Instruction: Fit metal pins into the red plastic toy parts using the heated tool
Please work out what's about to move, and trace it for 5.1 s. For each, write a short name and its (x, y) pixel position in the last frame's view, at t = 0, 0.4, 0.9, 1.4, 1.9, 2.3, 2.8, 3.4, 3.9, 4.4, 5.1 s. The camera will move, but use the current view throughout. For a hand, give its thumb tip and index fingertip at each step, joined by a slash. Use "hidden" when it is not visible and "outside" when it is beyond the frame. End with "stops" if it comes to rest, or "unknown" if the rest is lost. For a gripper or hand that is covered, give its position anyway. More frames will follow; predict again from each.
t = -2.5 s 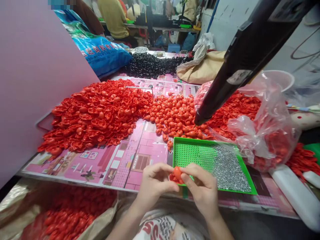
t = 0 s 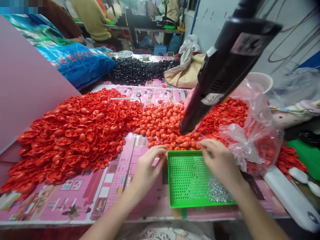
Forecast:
red plastic shell half: hidden hidden (203, 154) (184, 162) (170, 165) (174, 173) (170, 170) (157, 165) hidden hidden hidden
red plastic shell half: hidden hidden hidden hidden (166, 166) (169, 173) (166, 171) (156, 165) hidden hidden hidden
red plastic shell half: hidden hidden hidden hidden hidden hidden hidden (205, 138) (176, 167) (172, 166) (165, 172)
red plastic shell half: hidden hidden hidden hidden hidden hidden hidden hidden (161, 162) (164, 169) (161, 173)
left hand: (165, 157)/(169, 154) (145, 149)/(148, 145) (136, 126)/(140, 123) (145, 123)/(145, 126) (162, 167)/(167, 163) (167, 180)/(169, 174) (170, 177)/(171, 166) (140, 146)/(145, 134) (161, 165)/(162, 161) (164, 176)/(162, 164) (166, 177)/(164, 167)
right hand: (201, 147)/(196, 144) (205, 132)/(203, 132) (204, 160)/(206, 153) (184, 169)/(183, 159) (171, 174)/(168, 165) (173, 183)/(170, 173) (173, 179)/(170, 171) (206, 137)/(206, 137) (175, 172)/(172, 163) (171, 172)/(169, 163) (169, 179)/(164, 165)

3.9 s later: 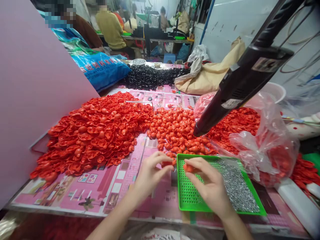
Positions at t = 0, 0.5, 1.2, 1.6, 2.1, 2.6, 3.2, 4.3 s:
red plastic shell half: (189, 168) (184, 167) (177, 172) (172, 160) hidden hidden hidden hidden
red plastic shell half: (173, 163) (176, 169) (174, 173) (169, 160) hidden hidden hidden hidden
red plastic shell half: hidden hidden hidden hidden hidden (207, 161) (184, 167) (190, 178)
left hand: (173, 165)/(174, 162) (176, 176)/(173, 165) (179, 177)/(177, 167) (174, 162)/(177, 156) (152, 127)/(150, 122) (154, 132)/(154, 133) (159, 131)/(154, 135) (190, 187)/(185, 176)
right hand: (187, 173)/(185, 164) (182, 173)/(180, 163) (180, 179)/(177, 164) (213, 136)/(208, 132) (216, 148)/(222, 139) (206, 166)/(209, 158) (184, 173)/(181, 161) (191, 183)/(190, 173)

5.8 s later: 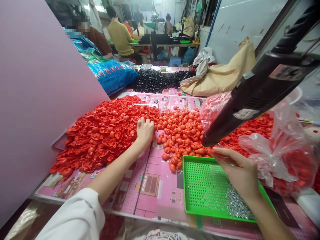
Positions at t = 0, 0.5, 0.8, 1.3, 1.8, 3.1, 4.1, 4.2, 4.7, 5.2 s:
red plastic shell half: (216, 154) (197, 166) (185, 172) (188, 176) (188, 177) (186, 170) (181, 168) (181, 160) hidden hidden
red plastic shell half: hidden hidden (182, 175) (185, 176) (185, 177) (180, 170) (178, 168) (179, 161) hidden hidden
left hand: (150, 125)/(153, 127) (173, 151)/(173, 147) (187, 179)/(181, 177) (190, 183)/(181, 176) (193, 184)/(185, 178) (179, 166)/(177, 169) (183, 170)/(180, 165) (184, 163)/(182, 160) (150, 142)/(152, 142) (161, 156)/(161, 152)
right hand: (213, 155)/(214, 151) (195, 169)/(195, 161) (190, 180)/(186, 171) (190, 184)/(188, 176) (190, 185)/(188, 180) (185, 176)/(186, 165) (194, 171)/(190, 166) (215, 149)/(209, 144) (227, 143)/(224, 145) (231, 149)/(237, 151)

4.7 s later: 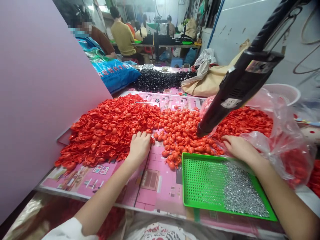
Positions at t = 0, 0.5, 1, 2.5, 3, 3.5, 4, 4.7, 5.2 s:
red plastic shell half: hidden hidden hidden hidden hidden (184, 169) (187, 169) (187, 175) (190, 178)
red plastic shell half: hidden hidden hidden hidden hidden (179, 166) (180, 165) (183, 171) (186, 175)
left hand: (150, 139)/(153, 139) (161, 152)/(161, 148) (184, 166)/(188, 168) (167, 146)/(168, 139) (159, 149)/(163, 147) (182, 168)/(179, 162) (181, 165)/(178, 165) (186, 179)/(178, 171) (191, 189)/(181, 175)
right hand: (225, 142)/(223, 144) (230, 147)/(235, 149) (199, 177)/(195, 169) (225, 138)/(224, 138) (225, 145)/(226, 132) (187, 174)/(184, 165) (189, 174)/(186, 164) (188, 180)/(187, 167) (190, 185)/(189, 171)

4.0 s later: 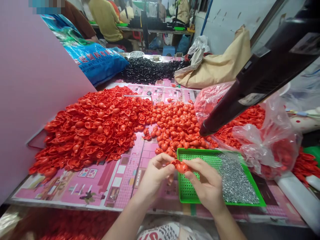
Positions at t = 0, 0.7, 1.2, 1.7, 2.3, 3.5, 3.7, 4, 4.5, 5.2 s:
red plastic shell half: (183, 168) (183, 174) (186, 178) (187, 176) (173, 143) hidden hidden hidden hidden hidden
red plastic shell half: (176, 165) (179, 171) (182, 175) (183, 174) (171, 143) hidden hidden hidden hidden hidden
red plastic shell half: hidden hidden hidden hidden hidden (184, 166) (183, 169) (194, 159) (191, 172) (198, 177)
left hand: (177, 165)/(173, 163) (182, 180)/(174, 171) (188, 191)/(177, 175) (193, 187)/(185, 170) (177, 144)/(179, 141) (185, 176)/(177, 163) (186, 177)/(178, 164) (181, 172)/(175, 161) (174, 167)/(174, 160) (133, 142)/(129, 140)
right hand: (185, 173)/(182, 163) (185, 179)/(183, 167) (187, 185)/(185, 171) (188, 180)/(186, 171) (217, 133)/(214, 132) (186, 175)/(185, 166) (185, 176)/(184, 167) (196, 166)/(195, 151) (181, 166)/(177, 169) (184, 171)/(185, 160)

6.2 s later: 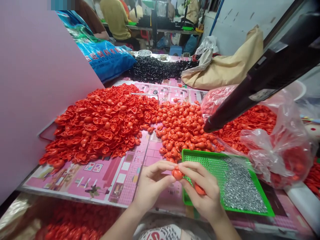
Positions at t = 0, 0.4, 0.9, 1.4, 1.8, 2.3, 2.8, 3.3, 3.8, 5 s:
red plastic shell half: (199, 189) (199, 192) (199, 170) (191, 171) (188, 168) (185, 172) (185, 175) (177, 156) hidden hidden
red plastic shell half: hidden hidden hidden hidden (182, 171) (182, 172) (182, 175) (175, 157) hidden hidden
left hand: (175, 177)/(174, 171) (185, 178)/(178, 171) (182, 143)/(183, 135) (145, 136)/(147, 136) (181, 163)/(186, 168) (180, 164)/(187, 170) (182, 168)/(191, 169) (179, 157)/(184, 151) (143, 130)/(148, 126) (195, 223)/(200, 206)
right hand: (181, 180)/(178, 168) (184, 179)/(181, 169) (199, 170)/(191, 168) (189, 173)/(188, 163) (193, 179)/(188, 173) (190, 179)/(187, 169) (192, 178)/(186, 171) (210, 151)/(205, 148) unknown

